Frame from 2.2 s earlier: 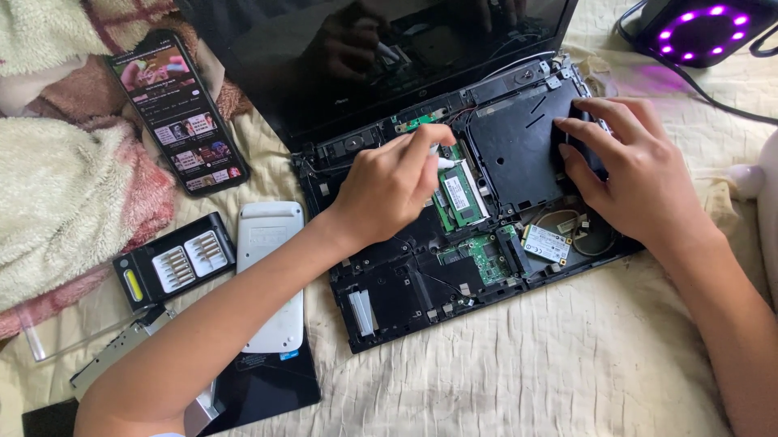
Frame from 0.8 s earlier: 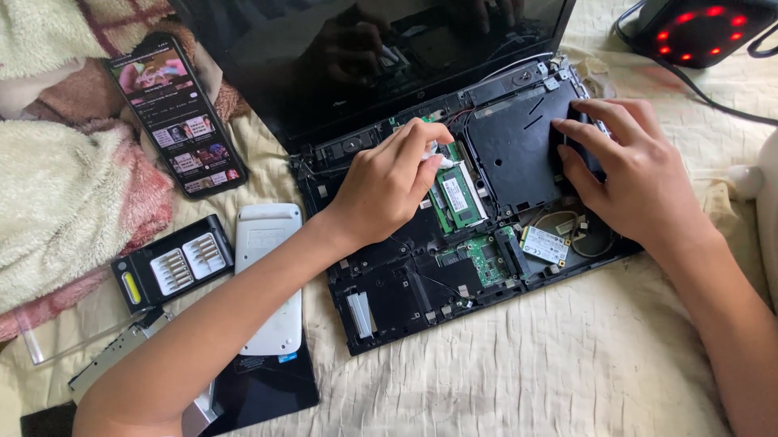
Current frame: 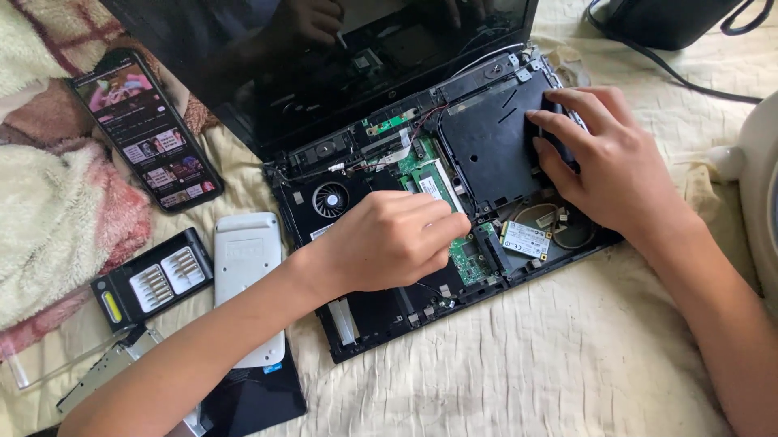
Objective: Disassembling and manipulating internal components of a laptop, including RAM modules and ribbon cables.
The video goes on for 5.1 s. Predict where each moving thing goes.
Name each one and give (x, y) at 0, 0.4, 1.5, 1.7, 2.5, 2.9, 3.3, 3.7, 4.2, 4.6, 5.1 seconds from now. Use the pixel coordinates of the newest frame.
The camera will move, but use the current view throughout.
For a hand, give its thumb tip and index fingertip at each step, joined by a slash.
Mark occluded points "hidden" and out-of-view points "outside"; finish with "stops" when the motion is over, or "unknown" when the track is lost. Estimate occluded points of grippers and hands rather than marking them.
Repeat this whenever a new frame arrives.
left hand: (439, 228)/(447, 237) (440, 232)/(447, 243) (453, 232)/(455, 239) (442, 224)/(477, 213) (460, 233)/(453, 230) (453, 223)/(456, 223) (460, 230)/(463, 219) (473, 242)/(439, 236) (455, 237)/(468, 217) (463, 228)/(455, 216) (443, 241)/(470, 216)

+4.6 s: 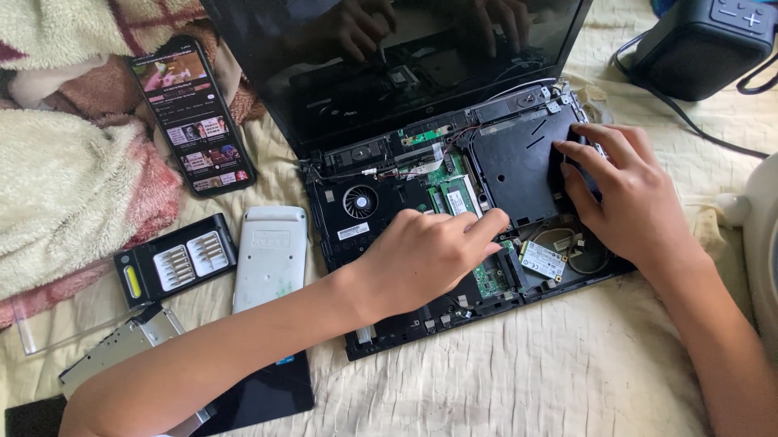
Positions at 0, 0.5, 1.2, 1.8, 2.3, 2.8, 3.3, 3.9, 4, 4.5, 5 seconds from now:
left hand: (489, 245)/(484, 232) (468, 255)/(498, 233) (486, 246)/(478, 238) (489, 275)/(475, 275) (484, 279)/(473, 284) (487, 277)/(482, 280) (476, 269)/(476, 282) (510, 279)/(483, 276) (498, 271)/(495, 267) (500, 262)/(520, 264) (491, 274)/(482, 280)

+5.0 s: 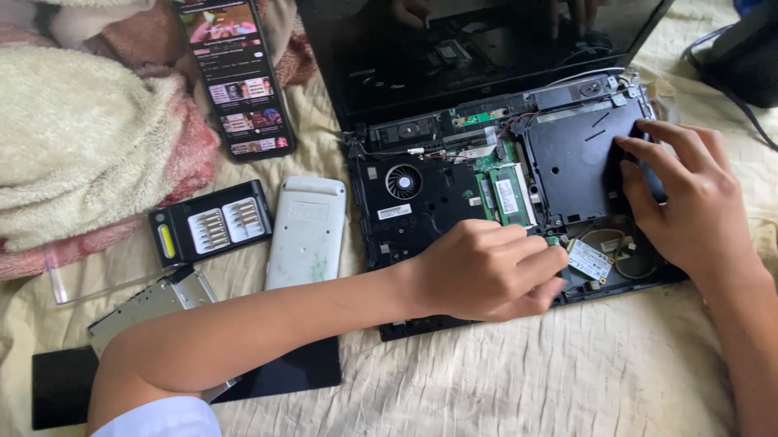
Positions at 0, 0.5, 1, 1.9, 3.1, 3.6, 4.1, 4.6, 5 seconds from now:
small white screwdriver: hidden (554, 251) (565, 277) (564, 284) (561, 270) (548, 268) (598, 262) stops
left hand: (549, 270)/(536, 275) (556, 257)/(574, 235) (559, 258)/(610, 247) (564, 284)/(592, 275) (550, 288)/(593, 212) (545, 277)/(586, 201) (522, 250)/(554, 253) (528, 250)/(560, 239) (522, 248)/(536, 243)
right hand: (628, 163)/(620, 139) (631, 163)/(621, 141) (635, 164)/(619, 140) (631, 163)/(618, 140) (610, 263)/(587, 227) (572, 289)/(557, 262) (625, 284)/(615, 257) (577, 268)/(598, 256) (570, 261)/(601, 259)

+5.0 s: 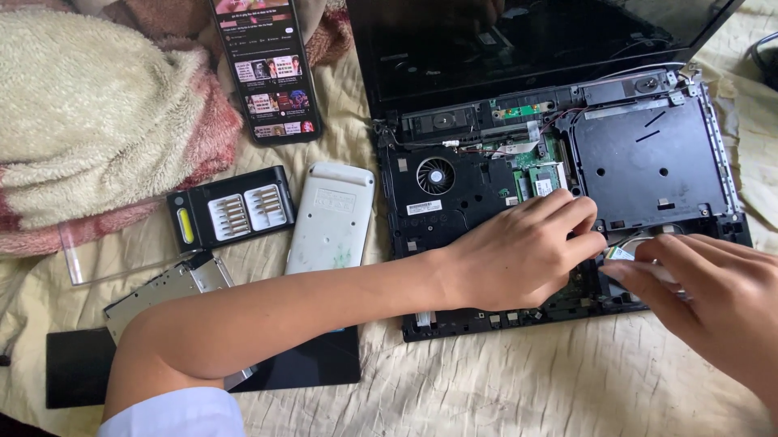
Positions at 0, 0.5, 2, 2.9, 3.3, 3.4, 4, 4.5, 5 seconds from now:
small white screwdriver: (652, 272) (631, 262) (659, 272) (644, 254) (632, 260) (630, 260) (615, 267) (621, 274) (627, 293)
left hand: (562, 252)/(580, 249) (563, 234)/(556, 182) (532, 246)/(518, 212) (562, 307)/(583, 278) (563, 310)/(580, 277) (565, 311)/(583, 276) (564, 315)/(576, 273) (565, 311)/(578, 272) (567, 314)/(583, 276)
right hand: (613, 269)/(647, 269) (633, 273)/(633, 257) (632, 278)/(642, 270) (606, 295)/(634, 289) (598, 274)/(644, 300) (602, 275)/(630, 286) (608, 285)/(604, 257) (599, 288)/(613, 275) (603, 295)/(592, 251)

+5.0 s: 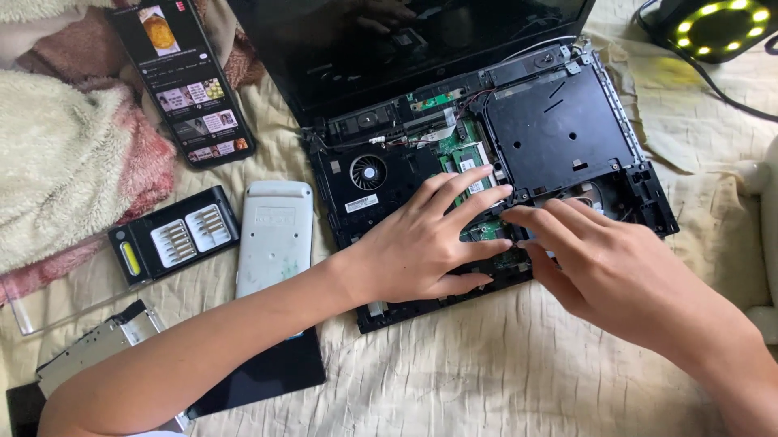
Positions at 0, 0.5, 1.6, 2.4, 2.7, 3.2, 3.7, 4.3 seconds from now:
small white screwdriver: (545, 252) hidden hidden hidden hidden hidden (546, 233) (534, 226)
left hand: (495, 281)/(506, 244) (495, 281)/(506, 243) (494, 274)/(508, 243) (493, 274)/(509, 243) (492, 271)/(504, 239) (484, 231)/(483, 217) (472, 223)/(483, 186) (469, 224)/(475, 175)
right hand: (525, 258)/(510, 219) (530, 254)/(529, 237) (520, 255)/(510, 212) (526, 228)/(519, 207) (527, 227)/(522, 214) (519, 229)/(522, 221) (521, 233)/(513, 194) (525, 232)/(513, 207)

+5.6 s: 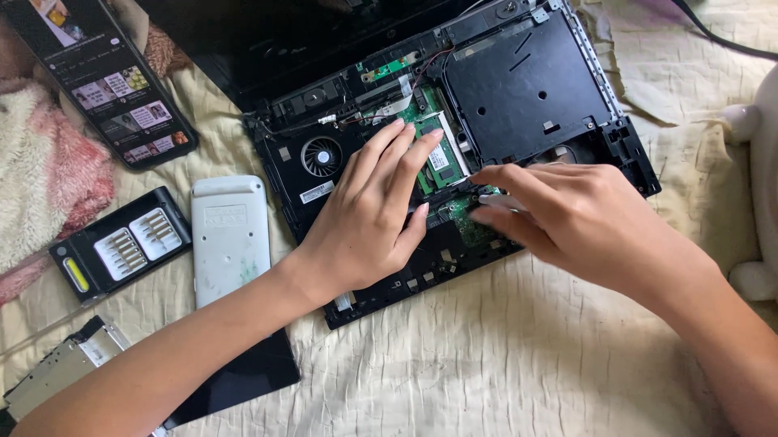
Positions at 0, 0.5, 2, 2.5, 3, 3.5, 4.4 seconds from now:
small white screwdriver: (502, 200) (525, 171) (522, 177) (525, 192) (516, 178) (543, 156) (536, 165)
left hand: (425, 202)/(436, 136) (427, 202)/(438, 144) (440, 217)/(462, 186) (438, 215)/(462, 186) stops
right hand: (480, 215)/(481, 183) (516, 177)/(513, 157) (506, 188)/(506, 174) (507, 192)/(501, 177) (510, 186)/(506, 163) (537, 155)/(537, 145) (509, 170)/(512, 148)

